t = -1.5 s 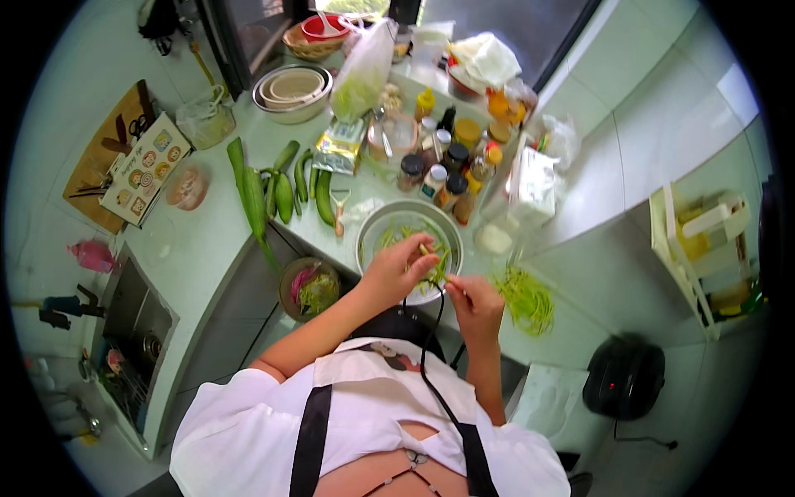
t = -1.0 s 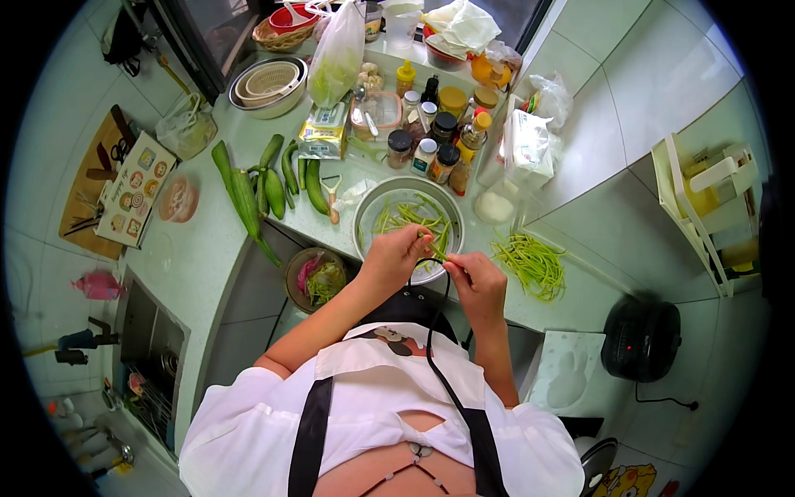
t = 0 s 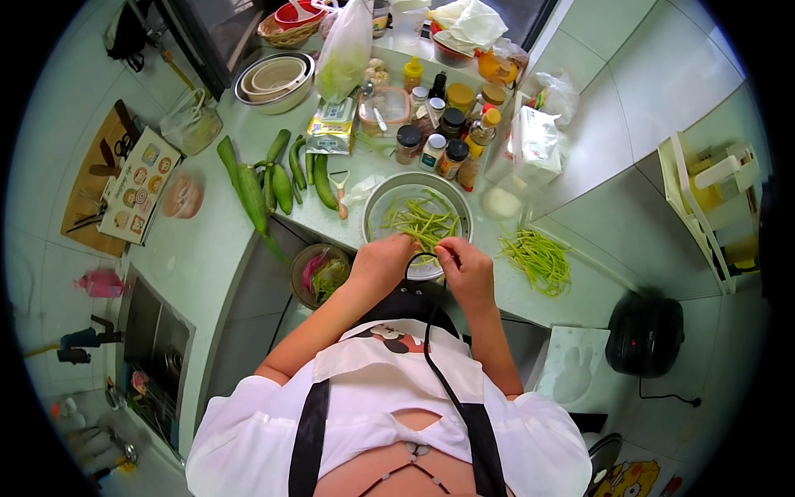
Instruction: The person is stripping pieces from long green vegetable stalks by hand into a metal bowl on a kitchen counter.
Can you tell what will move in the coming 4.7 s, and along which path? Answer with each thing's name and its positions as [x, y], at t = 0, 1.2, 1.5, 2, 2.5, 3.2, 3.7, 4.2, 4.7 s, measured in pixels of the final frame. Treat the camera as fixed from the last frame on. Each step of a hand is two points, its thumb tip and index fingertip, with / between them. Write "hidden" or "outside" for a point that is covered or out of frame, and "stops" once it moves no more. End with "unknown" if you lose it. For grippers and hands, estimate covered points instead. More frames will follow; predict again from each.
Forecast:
long green vegetable stalk: [426, 248] [418, 262] [480, 238] [480, 239] [456, 231] [465, 234] [435, 246] [437, 250] [440, 253]
left hand: [413, 251]/[409, 248] [389, 272]/[393, 267] [333, 263]/[329, 261] [309, 274]/[303, 271] [408, 244]/[415, 230] [427, 233]/[429, 235] [414, 212]/[422, 212] [433, 223]/[434, 211] [435, 225]/[443, 223]
right hand: [445, 246]/[447, 243] [442, 244]/[441, 240] [496, 228]/[497, 221] [490, 227]/[494, 215] [459, 217]/[460, 210] [474, 233]/[478, 232] [439, 256]/[445, 251] [440, 261]/[447, 258] [445, 261]/[452, 257]

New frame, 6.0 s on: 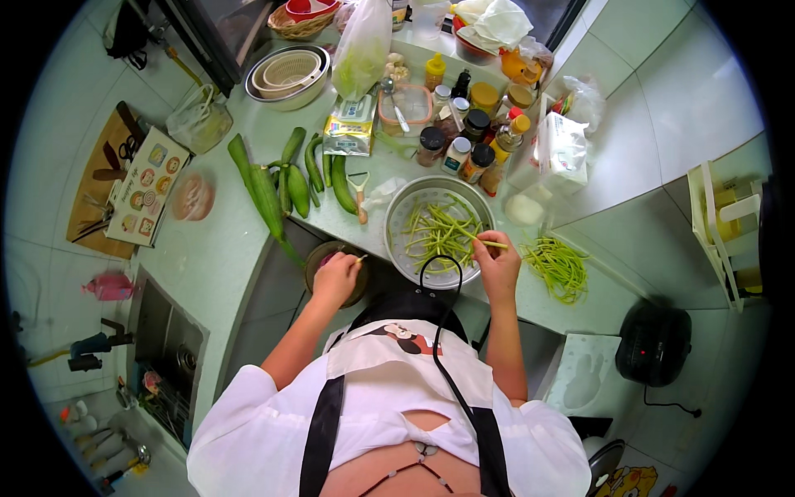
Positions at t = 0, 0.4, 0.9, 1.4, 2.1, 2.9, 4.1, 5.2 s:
long green vegetable stalk: hidden hidden hidden [539, 258] [500, 260] [471, 257] [472, 265] [506, 207]
left hand: [360, 265]/[357, 262] [332, 281]/[321, 281] [356, 258]/[345, 260] [392, 259]/[382, 261] [476, 261]/[483, 248] [438, 243]/[438, 228] [457, 249]/[440, 252] [379, 267]/[370, 269]
right hand: [477, 239]/[480, 237] [470, 255]/[478, 242] [514, 282]/[517, 277] [537, 267]/[539, 264] [514, 267]/[519, 262] [496, 271]/[500, 265] [486, 270]/[488, 266] [503, 228]/[494, 225]

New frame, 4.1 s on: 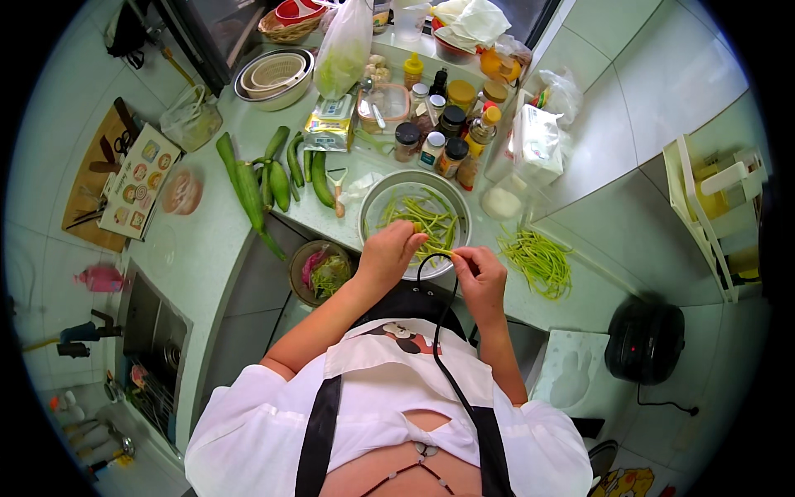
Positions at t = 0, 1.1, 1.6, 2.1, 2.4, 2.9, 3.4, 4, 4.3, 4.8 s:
long green vegetable stalk: [441, 252] [477, 196] [467, 211] [476, 240] [474, 246] [456, 244] [423, 240] [425, 243] stops
left hand: [425, 236]/[409, 239] [353, 258]/[345, 260] [307, 266]/[300, 264] [400, 242]/[400, 232] [426, 250]/[427, 238] [422, 247]/[423, 238] [405, 224]/[408, 217] [420, 231]/[422, 221] [416, 231]/[411, 230] [420, 239]/[404, 240]
right hand: [455, 258]/[458, 254] [474, 217]/[464, 215] [465, 224]/[456, 221] [452, 243]/[452, 234] [443, 251]/[445, 241] [482, 233]/[474, 235] [438, 252]/[437, 250] stops

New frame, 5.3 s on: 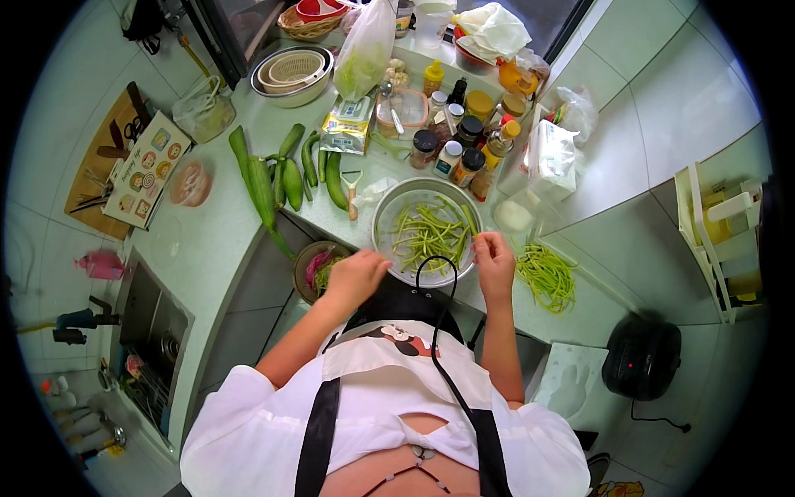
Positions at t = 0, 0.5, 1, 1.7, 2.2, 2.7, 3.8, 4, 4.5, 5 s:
long green vegetable stalk: hidden hidden [525, 271] [536, 242] [508, 242] [496, 247] [477, 250] [480, 243] [477, 234] [442, 232]
left hand: [390, 264]/[379, 266] [312, 265]/[304, 267] [377, 260]/[373, 258] [374, 265]/[372, 263] [406, 249]/[407, 227] [431, 244]/[447, 227] [416, 242]/[428, 232] [430, 256]/[436, 247] [424, 238]/[428, 231] [406, 205]/[417, 200]
right hand: [477, 238]/[476, 238] [459, 257]/[460, 249] [518, 278]/[523, 271] [554, 237]/[555, 233] [569, 243]/[567, 234] [559, 242]/[559, 233] [541, 247]/[539, 240] [546, 240]/[543, 233] [526, 241]/[524, 236] [473, 266]/[475, 262]

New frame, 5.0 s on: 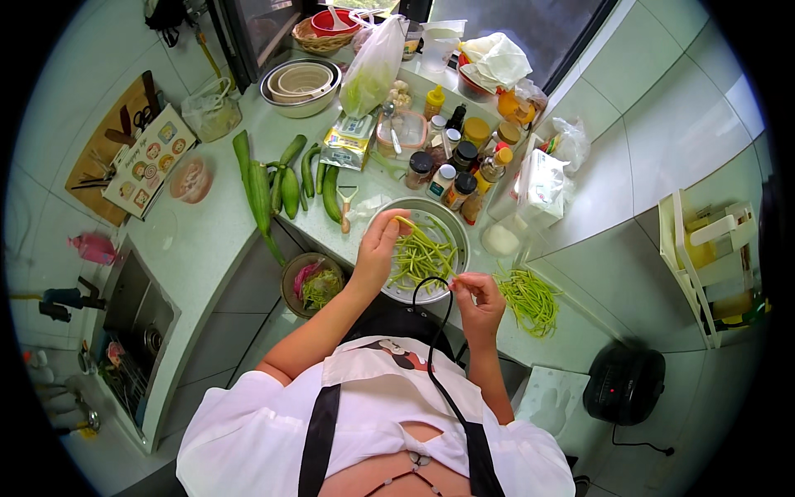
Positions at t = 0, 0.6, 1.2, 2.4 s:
left hand: [397, 221]/[408, 217] [417, 236]/[408, 240] [417, 235]/[405, 248] [435, 253]/[429, 215]

